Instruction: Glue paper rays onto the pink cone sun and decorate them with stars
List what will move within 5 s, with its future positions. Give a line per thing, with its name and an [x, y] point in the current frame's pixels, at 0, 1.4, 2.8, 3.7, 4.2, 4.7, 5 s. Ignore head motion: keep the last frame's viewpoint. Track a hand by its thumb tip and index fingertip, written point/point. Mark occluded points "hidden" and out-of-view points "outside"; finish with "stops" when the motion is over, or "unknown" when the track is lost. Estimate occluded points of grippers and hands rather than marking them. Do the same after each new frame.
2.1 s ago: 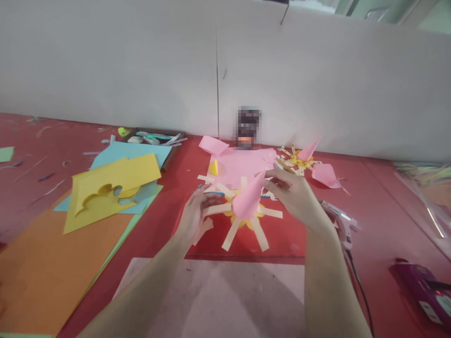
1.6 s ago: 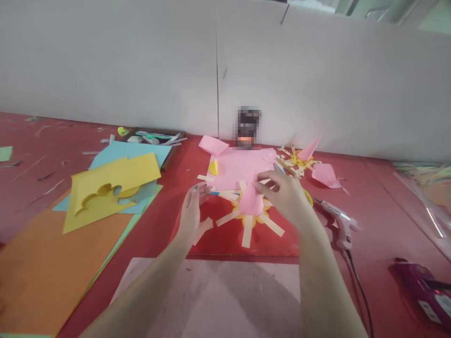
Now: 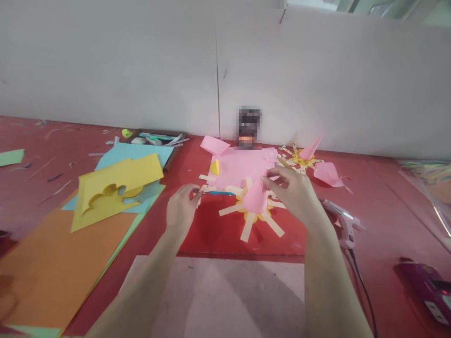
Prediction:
pink cone sun with paper rays: [254, 201] [246, 197] stops
pink hot glue gun: [344, 219] [344, 219] [335, 193] [284, 198] [281, 199] [282, 199] [288, 196]
left hand: [202, 191]/[202, 194] [211, 196]/[215, 198] [223, 202]/[224, 201] [227, 204]/[228, 202] [222, 202]/[227, 194] [220, 201]/[222, 196] [223, 203]/[222, 201]
right hand: [265, 179]/[265, 179] [316, 211]/[314, 210] [322, 200]/[338, 201] [280, 210]/[290, 200] [278, 210]/[287, 201] [280, 210]/[289, 201] [283, 208]/[295, 200]

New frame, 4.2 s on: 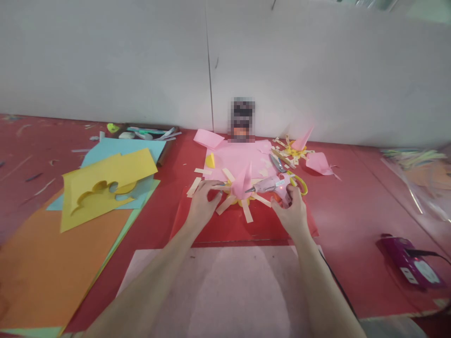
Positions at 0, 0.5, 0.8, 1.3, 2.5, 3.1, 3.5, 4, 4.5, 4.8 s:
pink hot glue gun: [277, 185] [278, 184] [284, 182] [284, 182] [286, 181] [292, 180] [292, 180] [304, 179] [285, 182] [275, 186]
left hand: [218, 193]/[223, 186] [216, 193]/[218, 189] [220, 195]/[219, 194] [222, 194]/[222, 197] [218, 191]/[224, 190] [223, 194]/[225, 189] [224, 196]/[234, 192] [221, 193]/[228, 189] [220, 192]/[223, 189] [228, 199]/[229, 198]
right hand: [273, 199]/[282, 190] [275, 199]/[284, 189] [278, 196]/[289, 188] [278, 195]/[289, 187] [278, 194]/[290, 187] [287, 193]/[298, 189] [287, 192]/[298, 189] [294, 190]/[302, 191] [280, 195]/[292, 189] [274, 199]/[283, 192]

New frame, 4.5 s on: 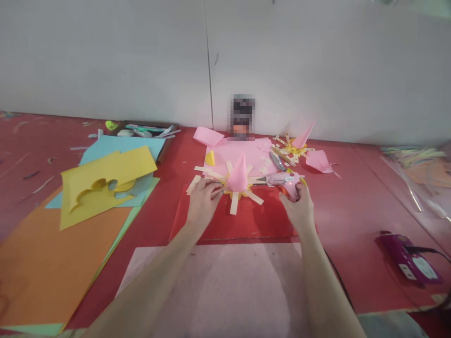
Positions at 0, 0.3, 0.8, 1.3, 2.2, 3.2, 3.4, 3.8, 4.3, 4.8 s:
pink hot glue gun: [285, 180] [275, 184] [268, 186] [263, 188] [264, 189] [278, 185] [282, 182] stops
left hand: [220, 190]/[223, 187] [228, 197]/[229, 196] [231, 207]/[233, 205] [231, 207]/[232, 207] [231, 207]/[232, 208] [231, 206]/[232, 206] [231, 206]/[232, 206] [232, 207]/[232, 207] [232, 204]/[232, 195] [235, 205]/[235, 202]
right hand: [280, 193]/[292, 187] [274, 197]/[283, 190] [268, 200]/[276, 193] [266, 201]/[272, 195] [266, 202]/[271, 194] [274, 198]/[284, 192] [278, 195]/[289, 190] stops

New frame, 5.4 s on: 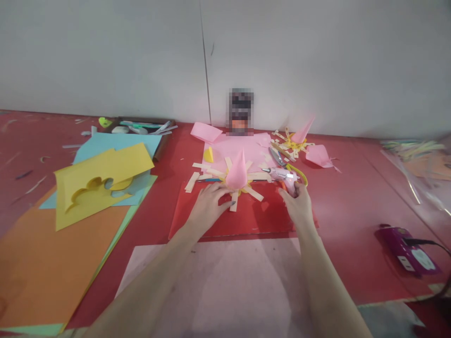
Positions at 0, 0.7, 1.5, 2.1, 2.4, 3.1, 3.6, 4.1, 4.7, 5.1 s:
pink hot glue gun: [285, 177] [264, 182] [261, 186] [256, 184] stops
left hand: [231, 202]/[234, 194] [232, 205]/[237, 197] [231, 204]/[236, 196] [232, 204]/[236, 203] [232, 203]/[237, 200] [243, 211]/[238, 192] [244, 211]/[237, 192] [250, 220]/[243, 196] [251, 222]/[243, 197] [251, 225]/[246, 199]
right hand: [281, 189]/[287, 187] [263, 192]/[263, 191] [262, 197]/[261, 190] [257, 196]/[259, 193] stops

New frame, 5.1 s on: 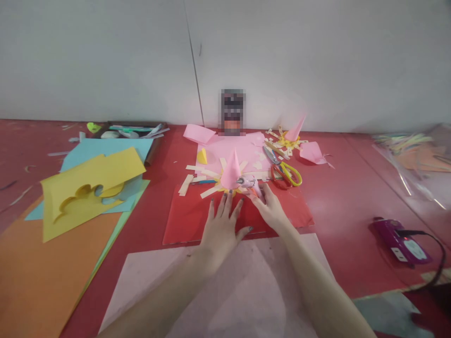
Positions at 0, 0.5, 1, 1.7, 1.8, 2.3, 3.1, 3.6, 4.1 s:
pink hot glue gun: [249, 183] [265, 177] [291, 167] [301, 166] [300, 166] [294, 167] [271, 176] [268, 179] [261, 182]
left hand: [247, 226]/[241, 200] [237, 207]/[236, 191] [237, 161]/[234, 157] [241, 149]/[240, 145] [242, 151]/[243, 149] [240, 161]/[239, 146] [232, 200]/[229, 190] [233, 200]/[234, 197] [230, 203]/[233, 205]
right hand: [251, 195]/[253, 191] [262, 189]/[266, 185] [286, 177]/[292, 177] [294, 176]/[299, 177] [292, 176]/[298, 178] [286, 178]/[294, 179] [269, 189]/[276, 184] [266, 192]/[275, 185] [260, 194]/[269, 187]

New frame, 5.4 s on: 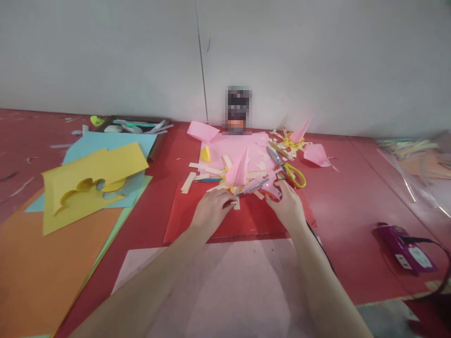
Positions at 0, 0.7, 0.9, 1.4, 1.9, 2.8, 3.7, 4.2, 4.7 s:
pink cone sun with paper rays: [237, 175] [237, 174] [237, 173] [237, 173] [237, 173] [237, 174] [236, 173] [238, 172] [239, 165]
pink hot glue gun: [264, 183] [276, 177] [283, 175] [280, 176] [276, 177] [278, 176] [281, 176] [287, 173] [291, 171]
left hand: [232, 202]/[237, 204] [232, 201]/[235, 199] [231, 199]/[231, 186] [232, 200]/[235, 193] [233, 200]/[238, 197] [234, 204]/[240, 192] [250, 212]/[241, 192] [235, 159]/[232, 150] [243, 144]/[240, 145]
right hand: [269, 196]/[271, 188] [274, 191]/[283, 184] [279, 189]/[291, 184] [277, 189]/[287, 184] [274, 190]/[284, 185] [275, 190]/[285, 184] [277, 187]/[286, 183] [281, 185]/[290, 182] [285, 182]/[294, 182]

